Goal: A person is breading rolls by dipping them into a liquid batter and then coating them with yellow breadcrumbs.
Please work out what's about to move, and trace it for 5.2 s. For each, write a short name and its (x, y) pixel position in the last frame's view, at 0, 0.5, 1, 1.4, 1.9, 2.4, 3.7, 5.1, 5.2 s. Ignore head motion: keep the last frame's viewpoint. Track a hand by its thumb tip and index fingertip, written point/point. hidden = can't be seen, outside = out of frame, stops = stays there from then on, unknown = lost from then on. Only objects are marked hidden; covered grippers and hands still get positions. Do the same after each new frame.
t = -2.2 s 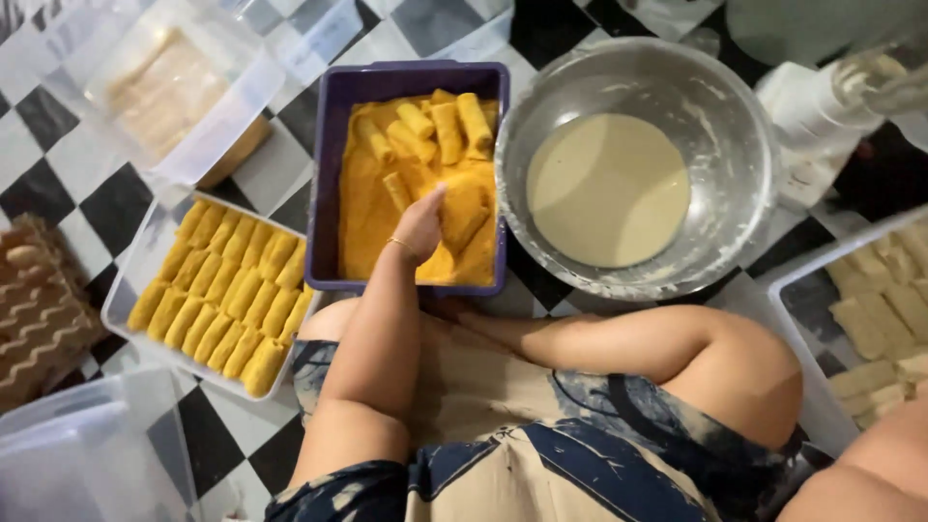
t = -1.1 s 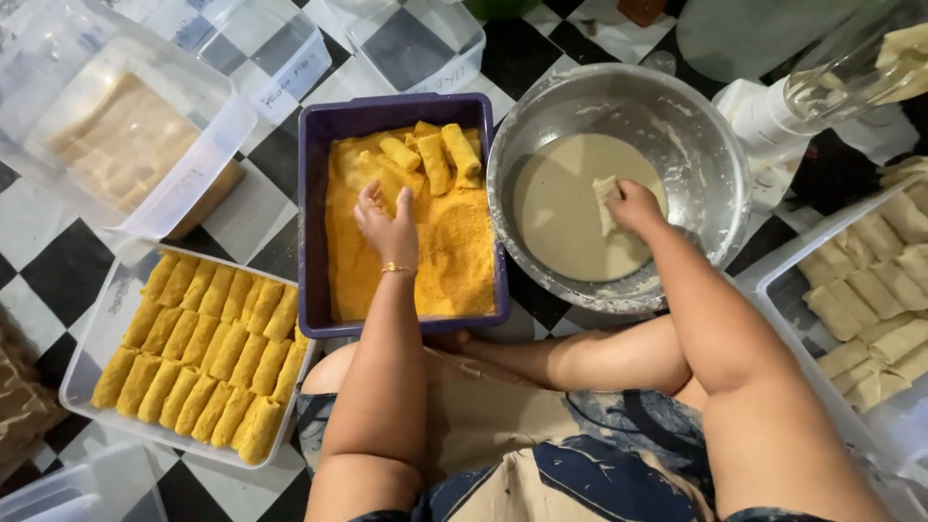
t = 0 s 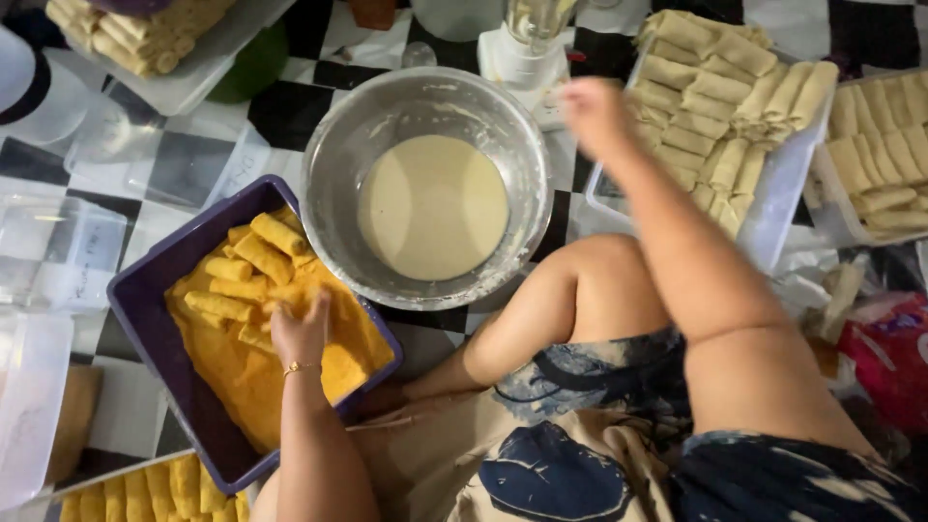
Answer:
stuffed roll: hidden hidden (344, 288) (226, 275) stops
stuffed roll: hidden hidden (546, 108) (442, 196) (424, 171) (348, 289) (341, 286) (272, 256) (272, 256)
stuffed roll: hidden hidden hidden hidden hidden hidden (568, 104) (342, 301) (335, 301)
left hand: (323, 294)/(298, 311) (292, 299)/(296, 282) (335, 324)/(333, 307) (258, 289)/(206, 294) (350, 309)/(323, 302) (330, 291)/(324, 284) (341, 308)/(316, 291) (343, 291)/(335, 291) (351, 306)/(330, 300)
right hand: (568, 106)/(561, 97) (644, 173)/(656, 158) (551, 121)/(550, 109) (443, 206)/(441, 196) (397, 176)/(392, 154) (331, 249)/(319, 252) (576, 103)/(577, 85) (356, 212)/(344, 211) (427, 134)/(415, 126)

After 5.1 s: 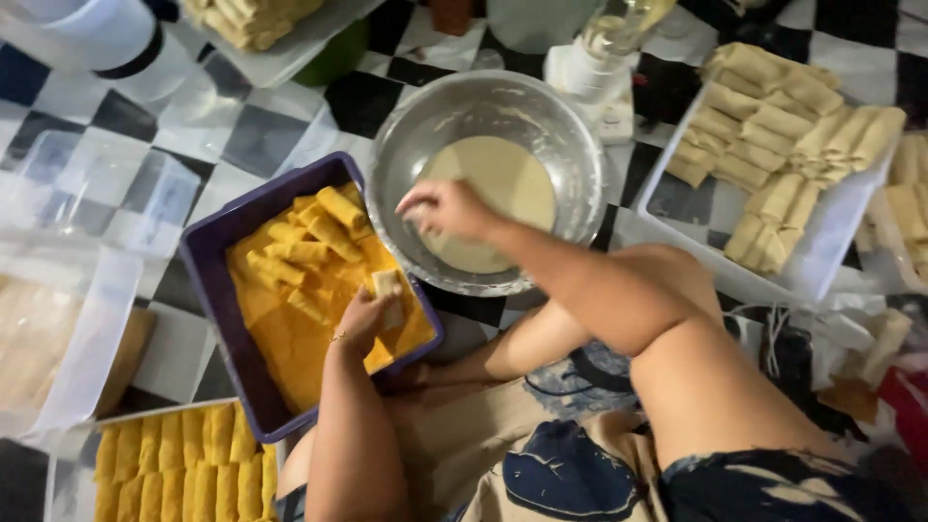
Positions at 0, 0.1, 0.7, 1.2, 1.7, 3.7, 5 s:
stuffed roll: (387, 293) (379, 293) (378, 285) (386, 295) (270, 312) (277, 355) (277, 355)
stuffed roll: hidden hidden hidden (525, 157) (485, 197) (377, 295) (251, 332)
stuffed roll: hidden hidden hidden hidden hidden (573, 143) (379, 292)
left hand: (393, 282)/(383, 282) (396, 298)/(377, 290) (375, 296)/(369, 287) (394, 310)/(372, 295) (318, 282)/(306, 284) (384, 313)/(369, 305) (393, 306)/(365, 293)
right hand: (419, 210)/(410, 207) (495, 148)/(485, 140) unknown

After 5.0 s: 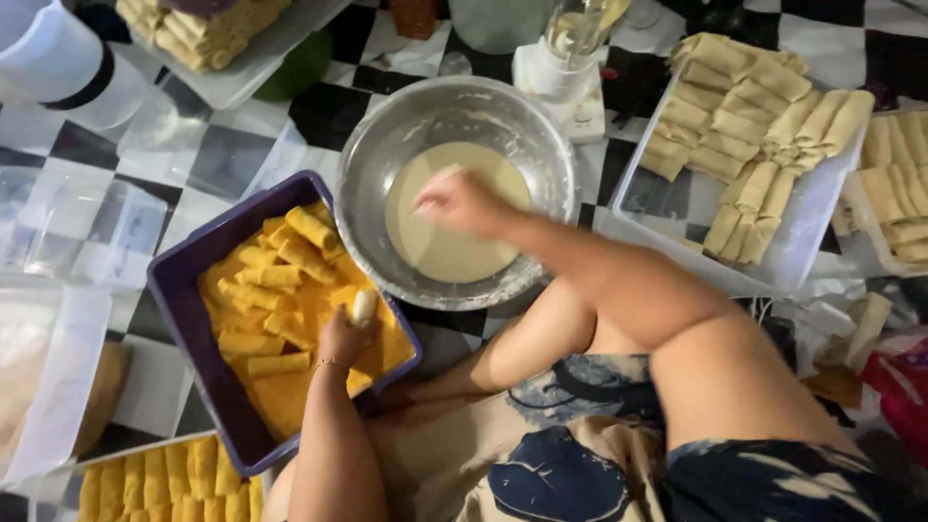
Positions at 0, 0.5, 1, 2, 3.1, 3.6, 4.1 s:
stuffed roll: (362, 307) (341, 324) (341, 321) (213, 338) stops
stuffed roll: hidden hidden (604, 128) (396, 246) (335, 302) (330, 319) hidden
stuffed roll: hidden hidden hidden hidden hidden (556, 131) (450, 226)
left hand: (378, 321)/(348, 308) (305, 314)/(317, 324) (355, 332)/(335, 329) (370, 341)/(351, 347) (346, 325)/(313, 298) (347, 332)/(339, 325) (307, 321)/(309, 318)
right hand: (427, 208)/(422, 206) (689, 97)/(705, 64) (591, 119)/(580, 107) (411, 275)/(387, 227) unknown

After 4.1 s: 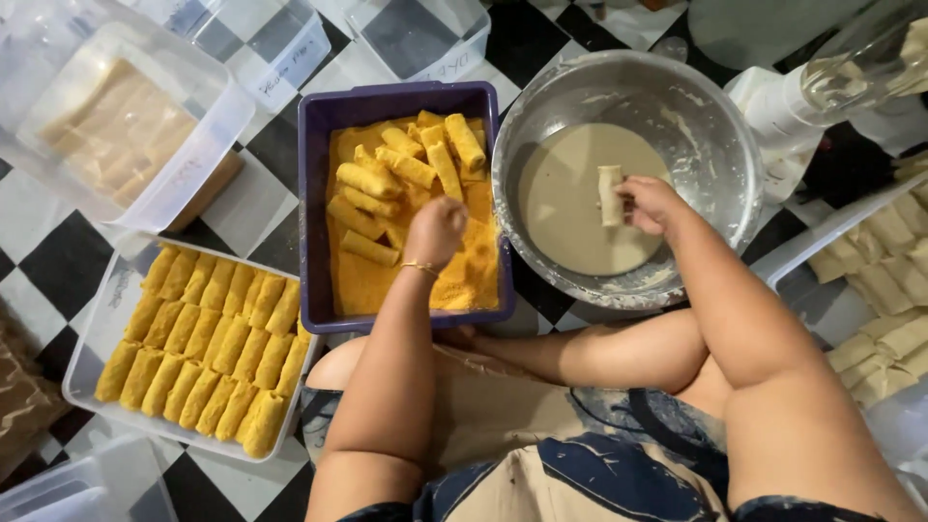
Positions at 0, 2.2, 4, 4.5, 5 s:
stuffed roll: (610, 194) (393, 166) (365, 172) stops
stuffed roll: hidden (661, 186) (470, 261) (463, 241) (463, 257)
left hand: (464, 217)/(465, 216) (397, 167)/(373, 175) (487, 264)/(467, 242) (447, 220)/(439, 219) (478, 257)/(456, 260)
right hand: (616, 184)/(613, 176) (670, 182)/(673, 154) (601, 188)/(593, 180) (870, 233)/(895, 220) (799, 174)/(814, 158)

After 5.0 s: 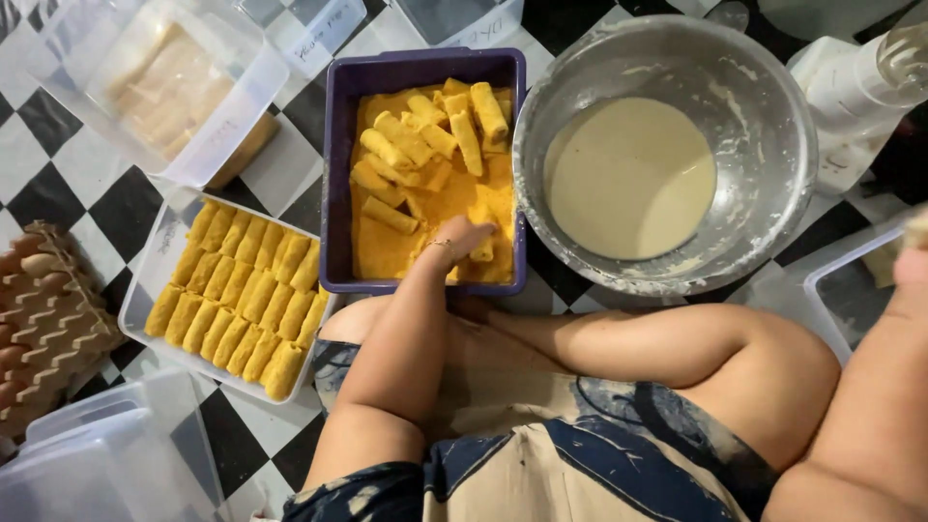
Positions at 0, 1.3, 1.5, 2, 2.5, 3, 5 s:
stuffed roll: (481, 232) (377, 186) stops
stuffed roll: (916, 228) (508, 206) (497, 201) (469, 210) (484, 203) (453, 165) (393, 62)
stuffed roll: hidden hidden hidden hidden (901, 218) (638, 162) (476, 198)
left hand: (497, 233)/(476, 235) (492, 205)/(479, 214) (517, 230)/(500, 218) (444, 180)/(442, 192) (492, 226)/(474, 215) (463, 187)/(458, 160) (479, 219)/(474, 188)
right hand: (867, 162)/(889, 144) (521, 212)/(508, 191) (581, 166)/(568, 160) outside (904, 166)/(897, 150) (644, 181)/(659, 165) (909, 169)/(889, 156)

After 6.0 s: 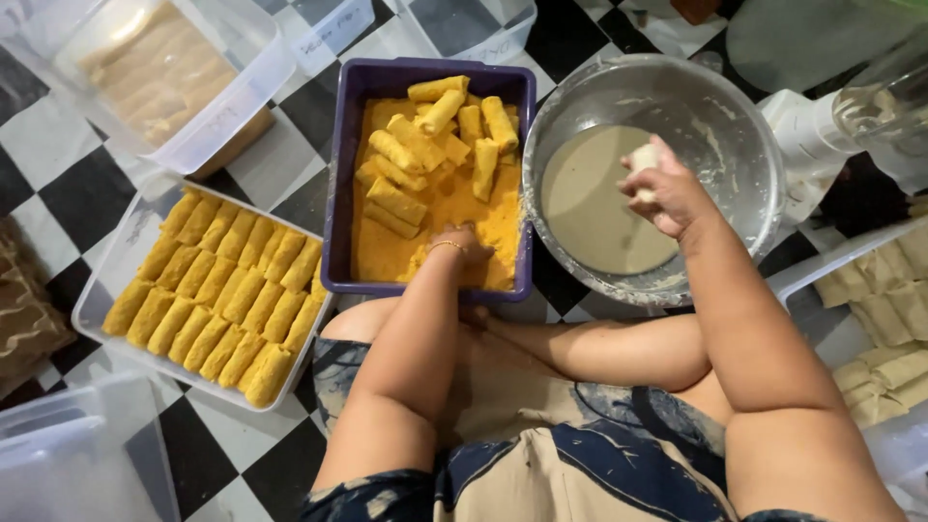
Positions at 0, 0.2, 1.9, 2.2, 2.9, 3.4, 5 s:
stuffed roll: (644, 170) (527, 223) (462, 237) (453, 194) (453, 130) stops
stuffed roll: hidden hidden hidden (664, 198) (632, 177) (507, 217) (467, 224)
left hand: (494, 248)/(470, 228) (470, 250)/(465, 247) (468, 241)/(456, 240) (457, 194)/(456, 194) (493, 243)/(467, 212) (469, 207)/(458, 227) (474, 242)/(454, 228)
right hand: (633, 181)/(647, 144) (541, 235)/(525, 207) unknown

